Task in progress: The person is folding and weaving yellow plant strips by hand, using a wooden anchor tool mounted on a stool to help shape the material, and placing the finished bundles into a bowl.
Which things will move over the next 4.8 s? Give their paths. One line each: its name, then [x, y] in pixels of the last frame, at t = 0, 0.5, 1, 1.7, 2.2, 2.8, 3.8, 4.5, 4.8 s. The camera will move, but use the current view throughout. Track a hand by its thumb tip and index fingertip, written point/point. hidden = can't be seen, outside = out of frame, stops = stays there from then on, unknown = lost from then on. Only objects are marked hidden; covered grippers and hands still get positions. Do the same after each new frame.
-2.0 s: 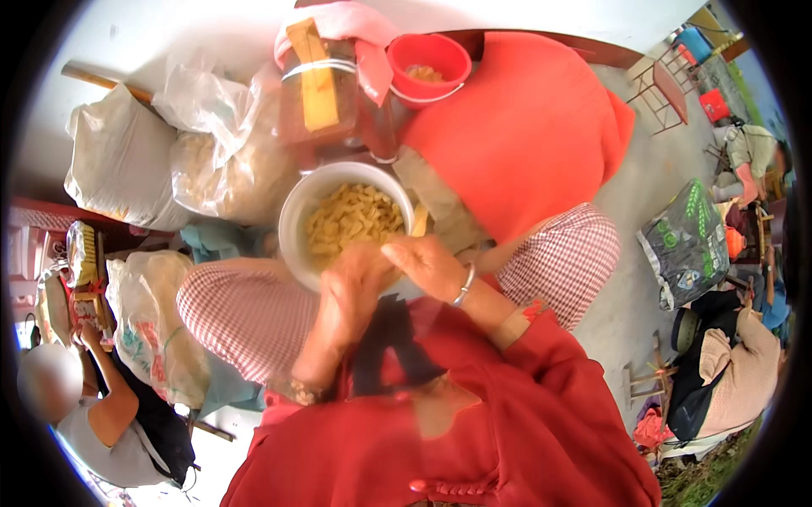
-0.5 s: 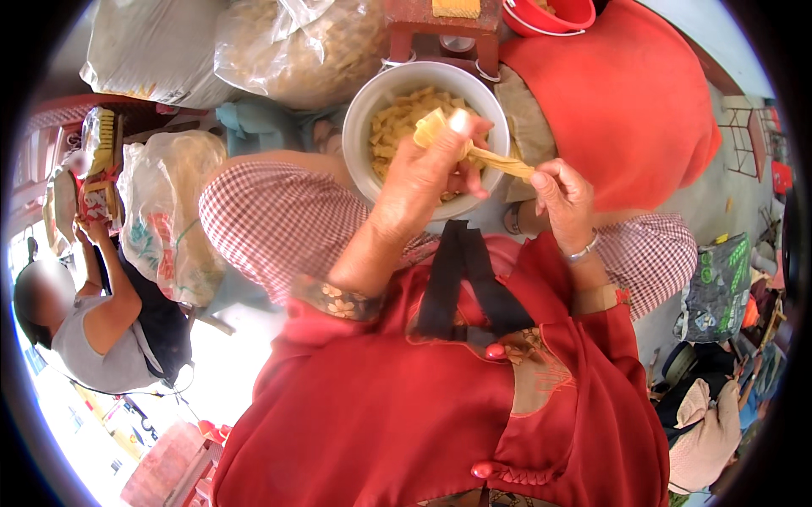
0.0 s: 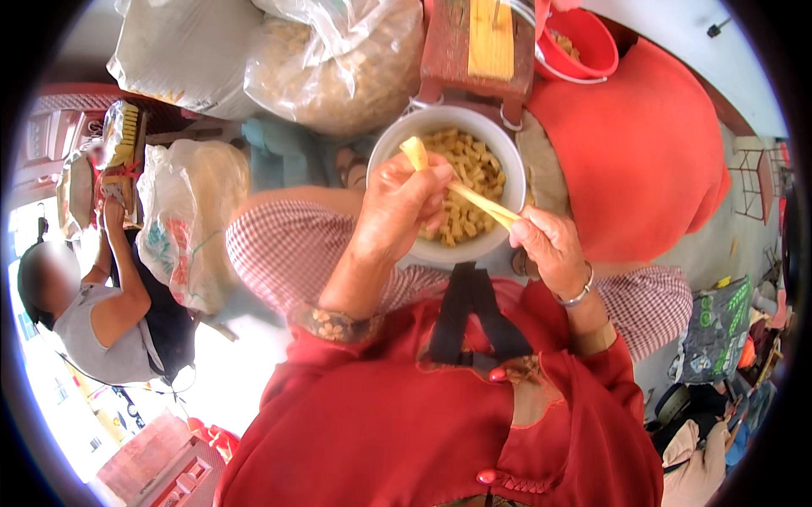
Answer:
long yellow strip: [472, 198] [510, 8] [477, 195] [482, 280] [478, 306] [490, 300] [491, 263] [451, 239] [470, 190]
left hand: [442, 165]/[447, 168] outside [460, 188]/[452, 191] [491, 241]/[494, 260] [457, 317]/[464, 325] [503, 301]/[512, 274] [458, 216]/[504, 239] [468, 232]/[462, 236] [442, 160]/[434, 165]
right hand: [519, 222]/[520, 242] [538, 23]/[549, 44] [494, 215]/[490, 212] [449, 341]/[451, 348] [481, 300]/[472, 273] [508, 293]/[497, 272] [558, 242]/[538, 246] [465, 261]/[474, 257] [496, 210]/[510, 223]

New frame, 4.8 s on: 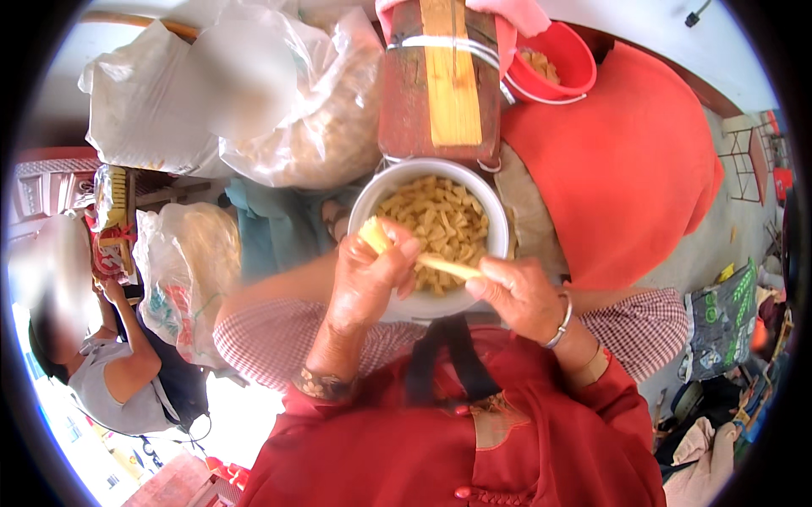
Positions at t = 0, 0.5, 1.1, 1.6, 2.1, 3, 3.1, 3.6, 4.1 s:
long yellow strip: [441, 265] [496, 90] [456, 332] [452, 382] [462, 414] [476, 369] [479, 369] [471, 345] [473, 351]
left hand: [411, 238]/[404, 242] [397, 62]/[385, 65] [473, 267]/[487, 289] [484, 338]/[489, 327] [444, 413]/[459, 402] [473, 364]/[485, 326] [477, 373]/[492, 332] [478, 348]/[485, 310] [461, 327]/[506, 329]
right hand: [468, 284]/[486, 289] [501, 85]/[512, 93] [440, 359]/[452, 356] [435, 411]/[439, 404] [453, 429]/[439, 416] [500, 360]/[480, 346] [505, 348]/[483, 341] [493, 325]/[489, 294] [528, 320]/[492, 308]

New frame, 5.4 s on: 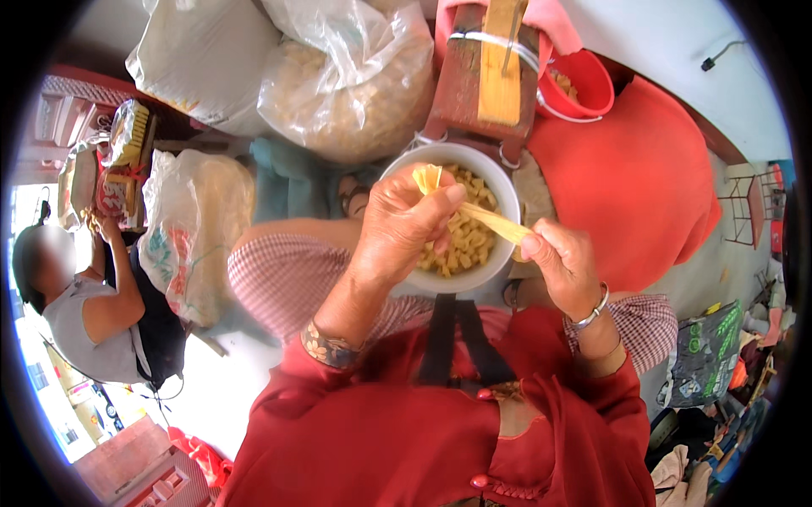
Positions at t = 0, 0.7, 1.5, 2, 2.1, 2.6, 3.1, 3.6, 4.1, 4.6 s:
long yellow strip: [485, 217] [553, 143] [465, 309] [457, 341] [451, 340] [493, 309] [482, 323] [472, 329] [477, 295] [449, 290]
left hand: [457, 186]/[457, 187] [470, 108]/[454, 113] [497, 252]/[497, 271] [427, 339]/[439, 344] [436, 348]/[443, 347] [454, 321]/[447, 305] [481, 326]/[495, 287] [475, 305]/[502, 299] [447, 272]/[481, 277] [455, 273]/[454, 274]
right hand: [529, 237]/[531, 251] [562, 149]/[550, 161] [426, 370]/[430, 360] [460, 347]/[464, 334] [459, 339]/[465, 327] [463, 316]/[457, 313] [502, 306]/[485, 302] [509, 295]/[492, 278] [520, 299]/[514, 298] [468, 301]/[467, 289]

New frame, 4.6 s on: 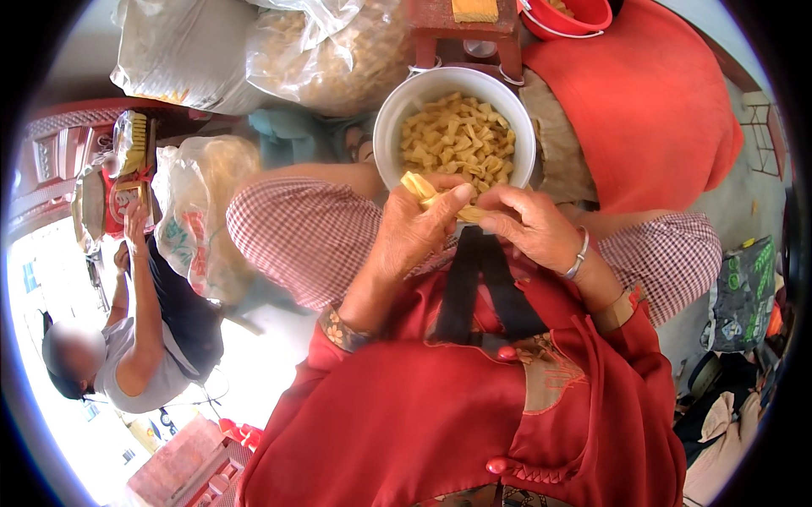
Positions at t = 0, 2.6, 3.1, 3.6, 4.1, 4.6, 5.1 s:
long yellow strip: [463, 212] [469, 207] [499, 239] [509, 222] [498, 208] [500, 184] [447, 177]
left hand: [465, 189]/[467, 194] [468, 224]/[469, 206] [480, 230]/[484, 210] [504, 229]/[511, 174] [513, 189]/[519, 167] [449, 150]/[499, 167] [462, 165]/[468, 172]
right hand: [485, 221]/[484, 210] [480, 188]/[474, 201] [495, 212]/[487, 213] [530, 194]/[497, 206] [530, 178]/[516, 162] [586, 166]/[556, 171] [494, 192]/[497, 193]

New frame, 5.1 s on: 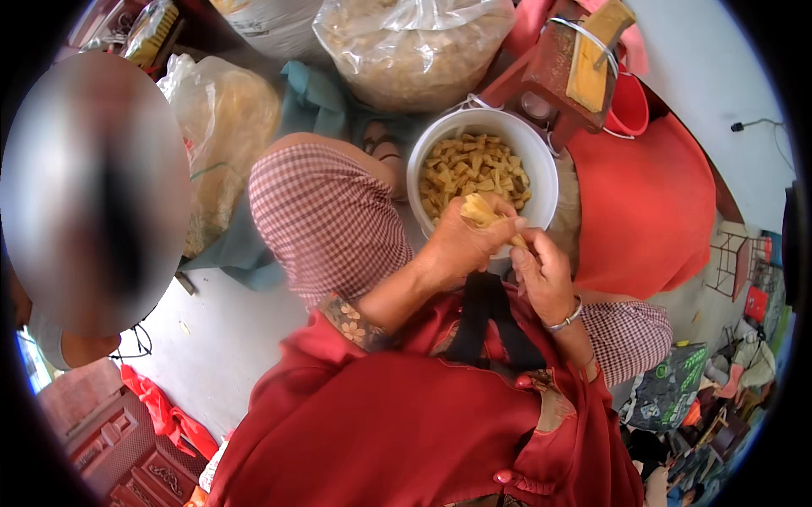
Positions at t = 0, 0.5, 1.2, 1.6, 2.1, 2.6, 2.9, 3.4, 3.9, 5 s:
long yellow strip: [492, 219] [591, 113] [567, 179] [505, 258] [524, 246] [532, 271] [538, 271] [526, 271] [529, 244] [508, 218]
left hand: [521, 218]/[518, 225] [578, 78]/[573, 91] [520, 158]/[502, 156] [533, 219]/[535, 244] [518, 253]/[514, 256] [539, 258]/[543, 237] [540, 276]/[559, 235] [539, 240]/[551, 249] [501, 192]/[538, 214] [531, 221]/[520, 224]
right hand: [523, 247]/[522, 249] [618, 141]/[614, 153] [576, 195]/[562, 193] [465, 300]/[465, 295] [540, 228]/[531, 233] [550, 268]/[534, 261] [558, 263]/[536, 261] [570, 256]/[551, 226] [558, 265]/[552, 265] [524, 242]/[512, 244]

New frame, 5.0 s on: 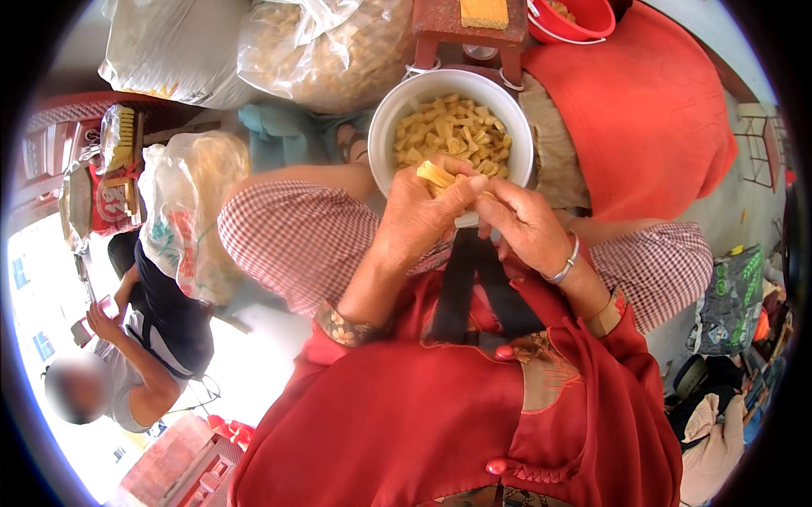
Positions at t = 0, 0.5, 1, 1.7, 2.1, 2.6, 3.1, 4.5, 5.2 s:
long yellow strip: [454, 181] [484, 97] [525, 20] [459, 221] [500, 211] [510, 226] [518, 226] [505, 212] [461, 223]
left hand: [476, 176]/[473, 182] [446, 70]/[449, 70] outside [480, 149]/[498, 172] [480, 206]/[468, 219] [508, 221]/[493, 199] [517, 219]/[517, 193] [496, 207]/[508, 173] [399, 209]/[456, 206]
right hand: [481, 200]/[475, 205] [531, 114]/[542, 134] [530, 14]/[543, 32] [450, 276]/[445, 273] [519, 167]/[501, 178] [529, 171]/[512, 170] [551, 193]/[528, 176] [513, 183]/[503, 177] [488, 160]/[465, 172]

